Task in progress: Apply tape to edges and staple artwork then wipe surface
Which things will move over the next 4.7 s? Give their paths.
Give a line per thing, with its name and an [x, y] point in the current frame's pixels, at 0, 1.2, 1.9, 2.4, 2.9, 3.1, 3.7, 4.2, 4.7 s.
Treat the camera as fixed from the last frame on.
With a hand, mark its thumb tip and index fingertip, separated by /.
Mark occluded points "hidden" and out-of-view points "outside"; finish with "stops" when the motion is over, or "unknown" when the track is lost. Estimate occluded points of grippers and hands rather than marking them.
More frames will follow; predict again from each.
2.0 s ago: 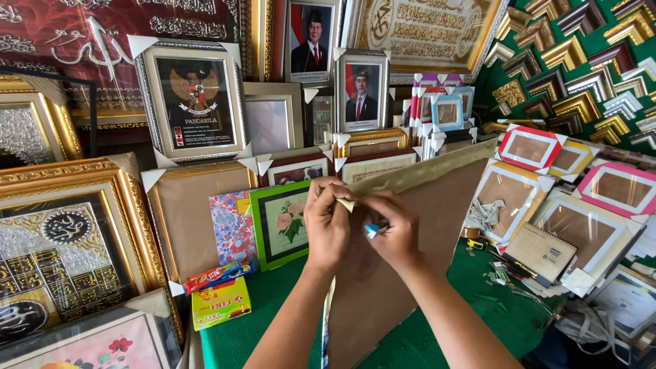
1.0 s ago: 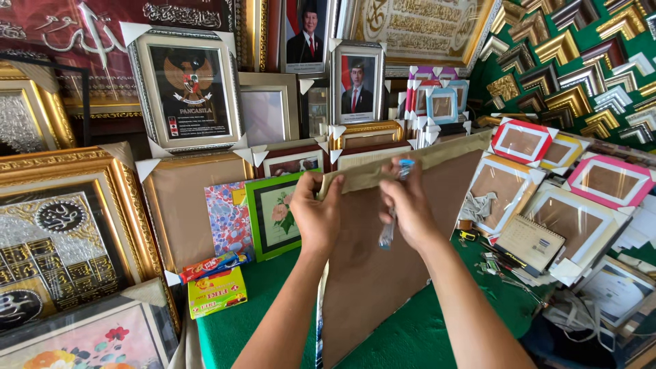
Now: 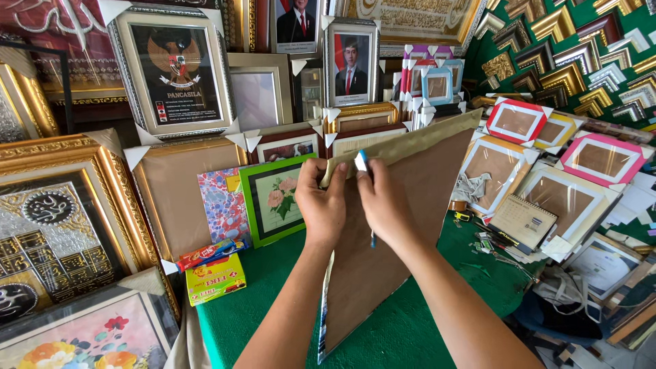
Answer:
small blue and silver stapler: [367, 195] [377, 204] [363, 166] [378, 198] [371, 180] [371, 193] [358, 203] [374, 204] [360, 206]
left hand: [341, 164]/[332, 174] [341, 165]/[336, 179] [349, 168]/[340, 181] [314, 155]/[364, 148] [344, 171]/[353, 154] [341, 174]/[353, 156] [338, 164]/[331, 183] [331, 176]/[326, 188] [331, 180]/[327, 193]
right hand: [358, 175]/[360, 172] [383, 162]/[360, 170] [354, 185]/[367, 179] [352, 177]/[361, 171] [376, 171]/[371, 171] [368, 165]/[358, 171] [340, 184]/[340, 185] [384, 153]/[366, 178] [352, 181]/[350, 178]

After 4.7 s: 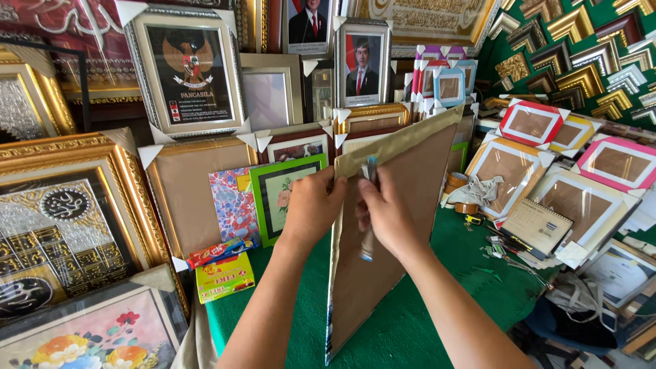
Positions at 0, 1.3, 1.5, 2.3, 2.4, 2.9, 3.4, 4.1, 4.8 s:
wave artwork on wooden board: [386, 212] [398, 222] [430, 224] outside outside outside outside [384, 365] [383, 362]
small blue and silver stapler: [369, 208] [422, 221] [475, 255] outside outside outside outside outside outside
left hand: [340, 181]/[336, 194] [371, 216]/[364, 187] [393, 253]/[396, 236] outside outside outside outside outside outside
right hand: [361, 182]/[359, 180] [415, 184]/[415, 182] [476, 183]/[461, 201] outside outside outside outside outside outside

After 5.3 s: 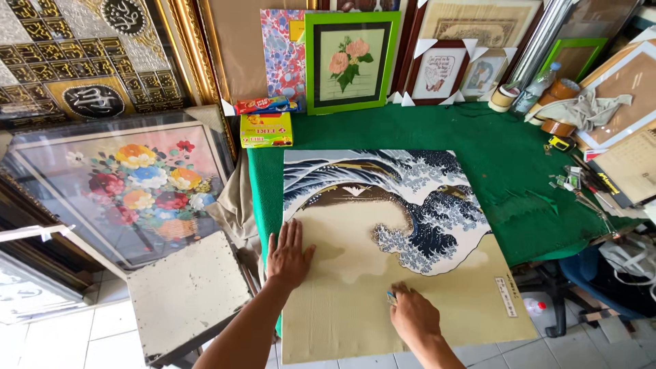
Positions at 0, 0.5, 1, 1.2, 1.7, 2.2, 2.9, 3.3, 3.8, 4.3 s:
wave artwork on wooden board: [390, 238] [388, 239] [387, 236] [395, 229] [447, 211] [501, 177] [477, 186] [416, 258] [433, 260] [491, 245]
small blue and silver stapler: [393, 298] [393, 303] [450, 349] [479, 339] [511, 336] [570, 333] [523, 203] [392, 331] [401, 319] [493, 288]
left hand: [313, 245]/[299, 221] [305, 238]/[284, 215] [284, 221]/[280, 216] [294, 211]/[293, 224] [383, 182]/[389, 184] [460, 140]/[475, 134] [436, 168]/[440, 168] [360, 269]/[349, 281] [394, 277]/[379, 285] [476, 238]/[458, 246]
right hand: [398, 305]/[392, 287] [395, 309]/[394, 287] [466, 317]/[463, 331] [498, 300]/[505, 314] [559, 259]/[560, 267] [588, 282]/[587, 276] [497, 213]/[509, 230] [394, 331]/[385, 317] [395, 325]/[395, 296] [494, 293]/[488, 270]

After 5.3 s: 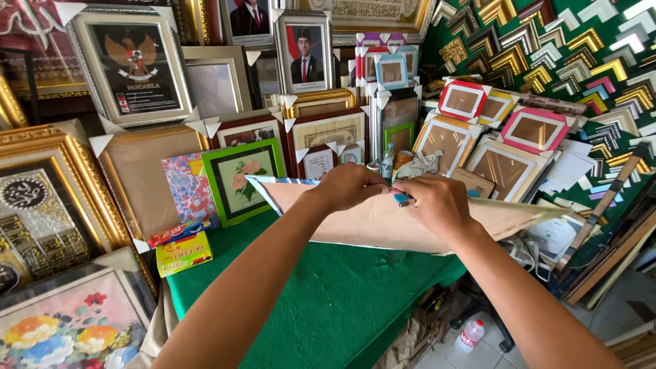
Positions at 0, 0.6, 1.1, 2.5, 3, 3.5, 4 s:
wave artwork on wooden board: [395, 217] [385, 199] [385, 191] [375, 187] stops
small blue and silver stapler: [406, 198] [404, 164] [403, 150] [444, 155] [395, 154] [391, 185] [402, 142]
left hand: [384, 189]/[390, 187] [384, 160]/[388, 158] [385, 155]/[390, 150] [382, 147]/[381, 145] [381, 145]/[381, 143] stops
right hand: [409, 195]/[397, 189] [395, 164]/[392, 151] [397, 154]/[397, 151] [420, 139]/[438, 139] [391, 152]/[394, 161] [400, 161]/[393, 158] [393, 146]/[398, 136]

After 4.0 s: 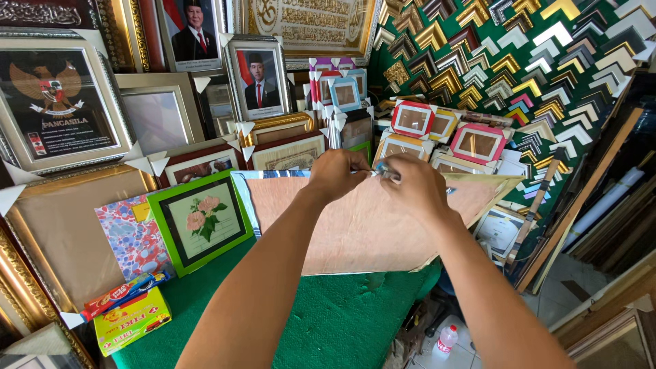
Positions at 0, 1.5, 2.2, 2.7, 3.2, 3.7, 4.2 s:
small blue and silver stapler: [387, 172] [405, 167] [378, 214] [382, 198] [379, 193] [379, 193] [438, 198]
right hand: [379, 177]/[383, 167] [384, 173]/[391, 167] [374, 179]/[369, 188] [376, 180]/[377, 187] [374, 184]/[385, 184] [377, 187]/[386, 184] [418, 191]/[419, 195]

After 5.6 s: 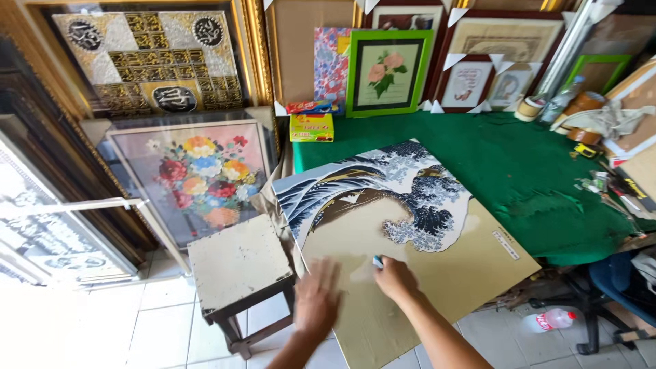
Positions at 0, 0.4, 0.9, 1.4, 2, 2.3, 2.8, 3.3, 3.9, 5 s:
wave artwork on wooden board: [390, 236] [399, 235] [393, 217] [392, 217] [385, 213] [391, 209] [421, 200] stops
small blue and silver stapler: [378, 262] [443, 282] [486, 270] [407, 286] [522, 263] [541, 284] [514, 266] [517, 272] [504, 269] [478, 297]
left hand: [337, 291]/[335, 264] [304, 315]/[311, 311] [310, 270]/[307, 265] [374, 277]/[364, 251] [278, 308]/[287, 312] [313, 295]/[310, 291] [400, 289]/[389, 263] [397, 307]/[395, 270] [431, 296]/[424, 263] [404, 306]/[407, 270]
right hand: [376, 267]/[371, 264] [441, 273]/[437, 262] [479, 270]/[477, 261] [401, 258]/[396, 257] [510, 259]/[510, 263] [519, 260]/[517, 251] [522, 272]/[511, 251] [524, 283]/[509, 251] [512, 279]/[494, 251] [487, 305]/[470, 272]

